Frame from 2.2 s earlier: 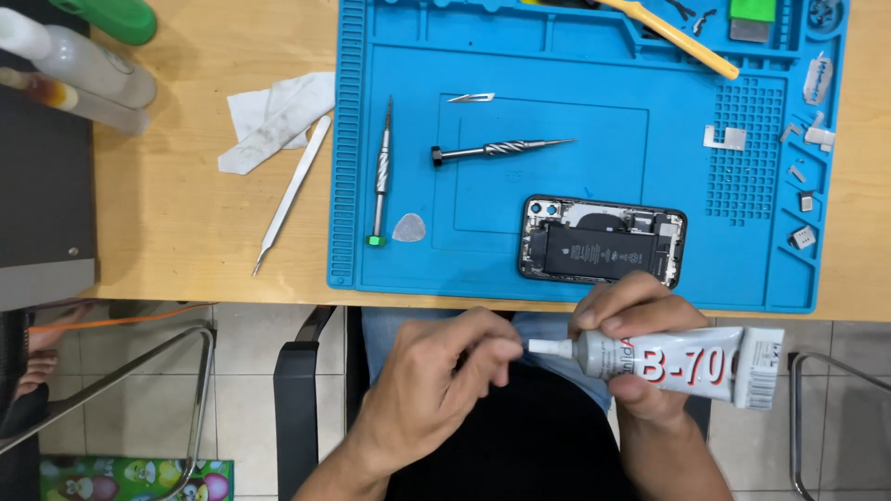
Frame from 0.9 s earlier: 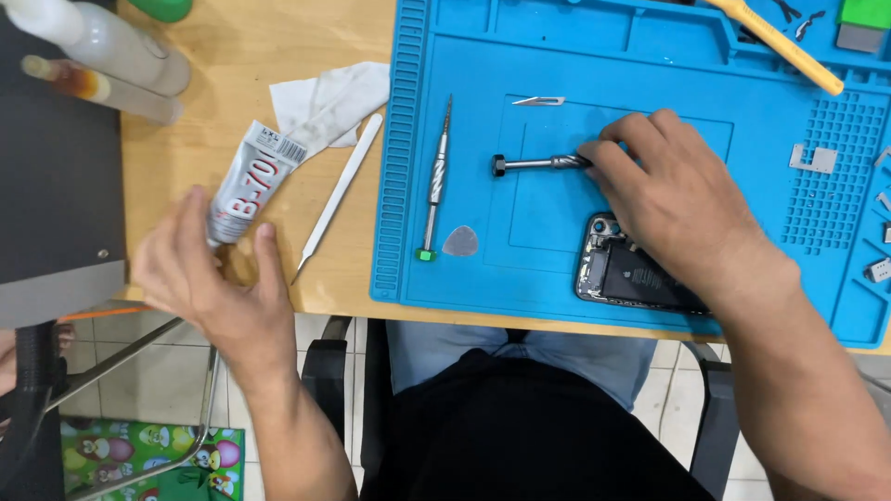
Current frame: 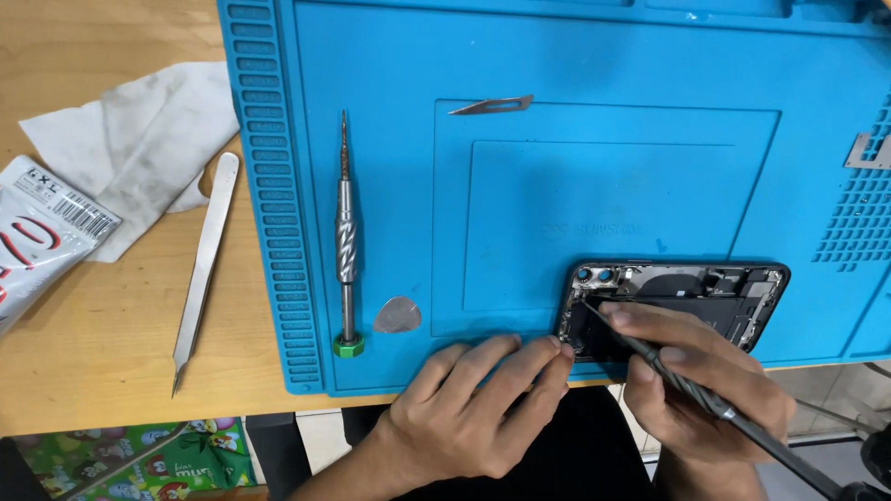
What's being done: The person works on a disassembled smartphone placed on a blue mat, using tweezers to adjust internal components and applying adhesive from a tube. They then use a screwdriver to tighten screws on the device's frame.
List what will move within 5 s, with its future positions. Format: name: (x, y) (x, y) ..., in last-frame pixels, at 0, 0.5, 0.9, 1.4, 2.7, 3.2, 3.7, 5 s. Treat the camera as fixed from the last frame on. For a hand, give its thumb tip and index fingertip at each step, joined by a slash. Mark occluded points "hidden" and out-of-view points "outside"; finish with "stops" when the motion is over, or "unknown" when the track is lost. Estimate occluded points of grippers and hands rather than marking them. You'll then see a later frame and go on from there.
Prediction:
black-capped screwdriver: (707, 399) (514, 196) (502, 201) (513, 182) stops
metal tweezers: (205, 269) (207, 258) (211, 260) (558, 472) (695, 405) (767, 398) (862, 427) (683, 440)
opened smartphone body with battery: (672, 313) (672, 313) (672, 313) (672, 313) (672, 313) (672, 313) (663, 312) (644, 245)
left hand: (575, 354)/(564, 361) (200, 334)/(156, 330) (213, 341)/(160, 333) outside/(457, 482) (583, 369)/(575, 364) (577, 368)/(574, 364) (581, 368)/(675, 280) (583, 382)/(566, 325)
right hand: (638, 371)/(668, 349) (538, 244)/(575, 233) (532, 279)/(561, 225) outside/(495, 494) (636, 365)/(662, 362) (705, 366)/(742, 360) (829, 407)/(884, 427) (604, 400)/(622, 386)

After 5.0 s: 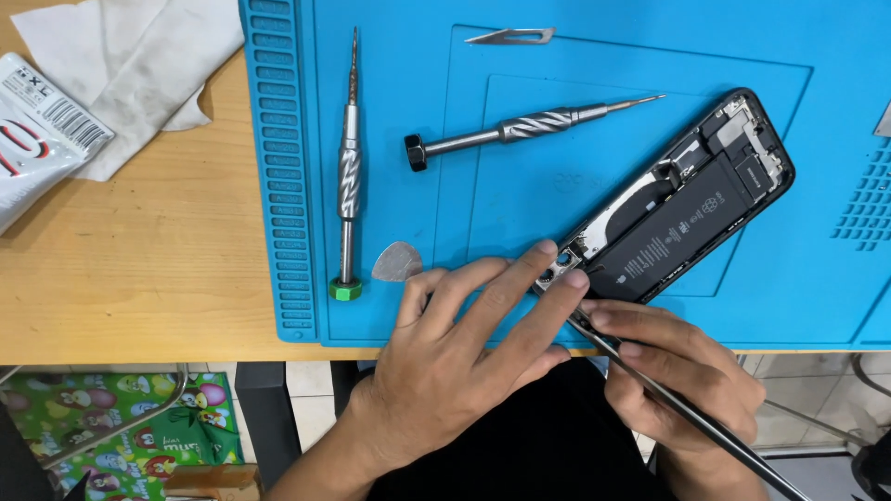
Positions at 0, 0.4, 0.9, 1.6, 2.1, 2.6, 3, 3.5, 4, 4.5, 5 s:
metal tweezers: (689, 413) (691, 410) (691, 408) (694, 407) (693, 408) (695, 409) (697, 411) (697, 411) (701, 411) (711, 409) (710, 410)

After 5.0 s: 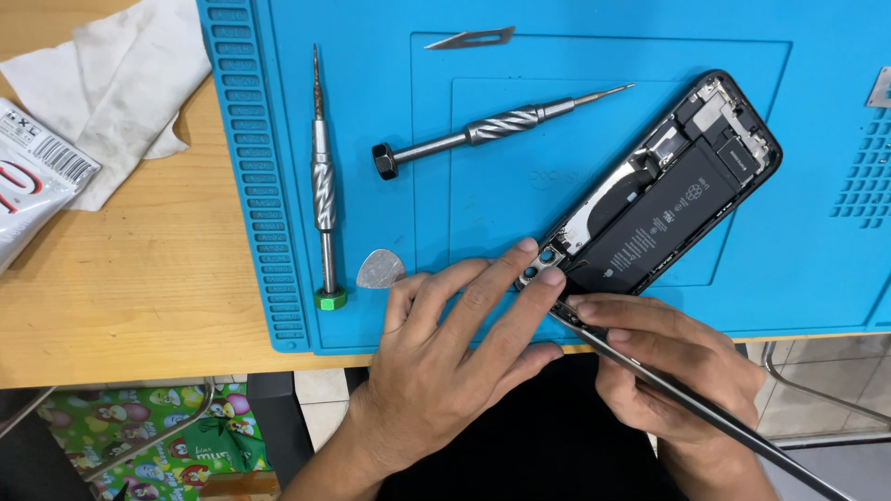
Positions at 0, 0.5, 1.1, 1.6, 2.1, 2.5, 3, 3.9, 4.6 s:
metal tweezers: (696, 404) (788, 373) (727, 489) (717, 416) (690, 405) (687, 403) (690, 406) (696, 413) (688, 415)
left hand: (570, 345)/(555, 280) (561, 348)/(551, 310) outside (544, 347)/(514, 316) (553, 329)/(516, 306) (554, 329)/(515, 308) (557, 337)/(518, 306) (557, 348)/(519, 307) (556, 351)/(517, 307)
right hand: (601, 351)/(614, 343) (737, 356)/(777, 341) outside/(625, 482) (605, 359)/(603, 337) (588, 353)/(586, 333) stops

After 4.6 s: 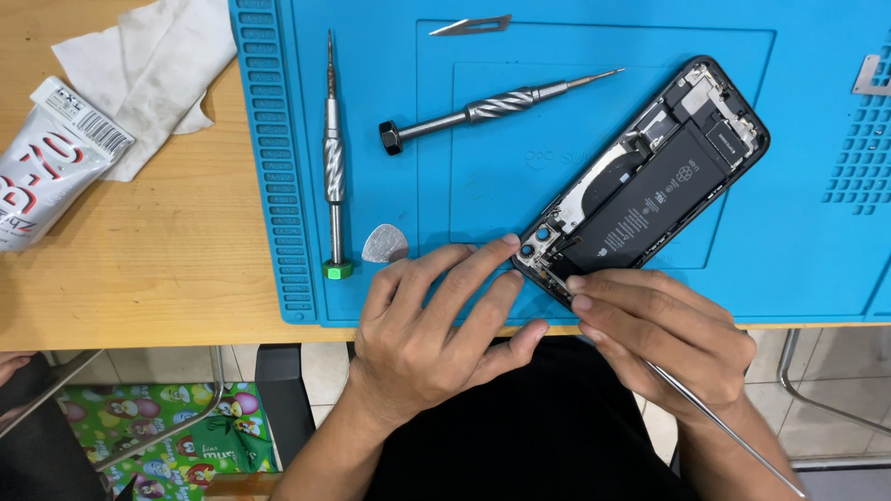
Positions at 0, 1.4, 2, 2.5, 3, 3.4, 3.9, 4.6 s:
metal tweezers: (671, 381) (685, 490) (175, 253) (178, 184) (194, 194) (191, 155) stops
opened smartphone body with battery: (639, 184) (639, 184) (623, 214) (609, 215) (660, 241) (660, 253) stops
left hand: (546, 319)/(511, 280) (538, 492)/(516, 475) (190, 359)/(221, 346) (165, 282)/(178, 287) (180, 271)/(163, 258) (221, 348)/(167, 336) outside (731, 432)/(728, 415)
right hand: (584, 326)/(579, 312) (602, 495)/(575, 466) (671, 301)/(655, 198) (684, 260)/(651, 117) (672, 323)/(757, 186) outside outside outside

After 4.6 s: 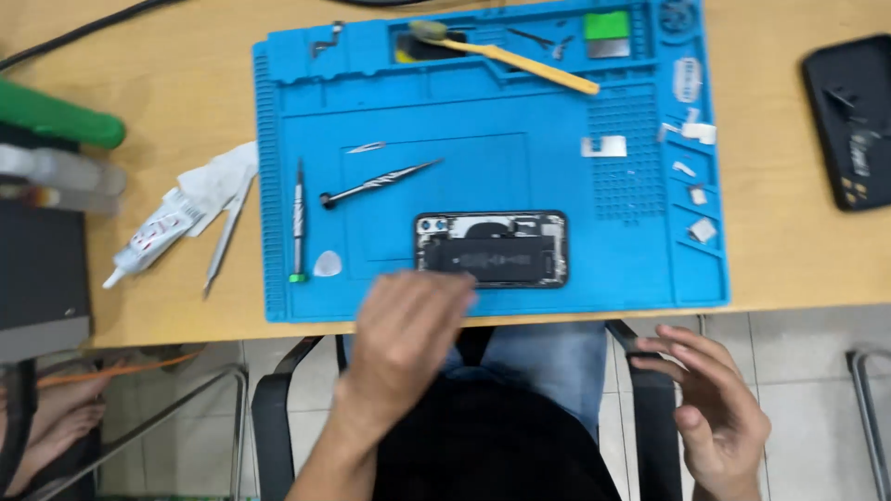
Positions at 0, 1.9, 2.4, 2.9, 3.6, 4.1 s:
phone logic board: outside outside outside outside (516, 427) (477, 341)
right hand: (685, 405)/(672, 347) outside outside outside (505, 429)/(498, 397) (510, 379)/(490, 321)

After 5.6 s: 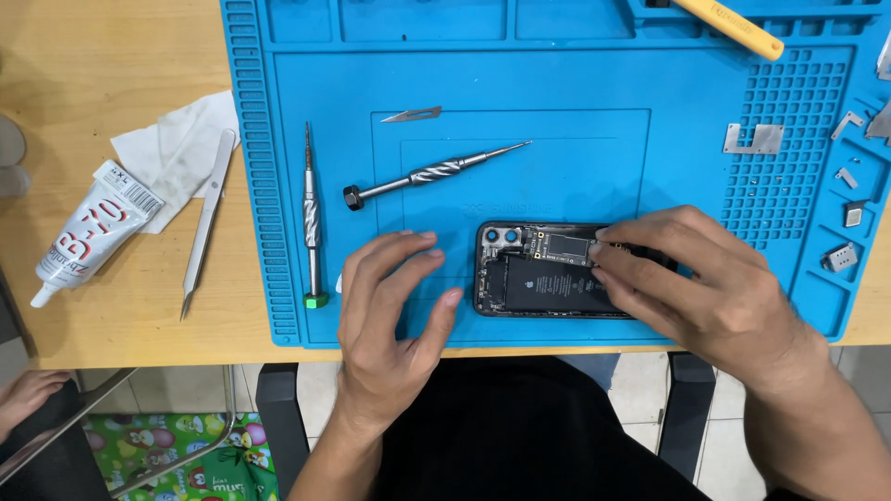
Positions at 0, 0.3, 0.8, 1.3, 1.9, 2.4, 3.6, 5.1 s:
left hand: (457, 290)/(440, 258) (459, 290)/(443, 260) (464, 289)/(455, 262) (466, 286)/(459, 265) (465, 287)/(458, 268) (466, 289)/(459, 266) (466, 291)/(459, 268) (492, 274)/(493, 256)

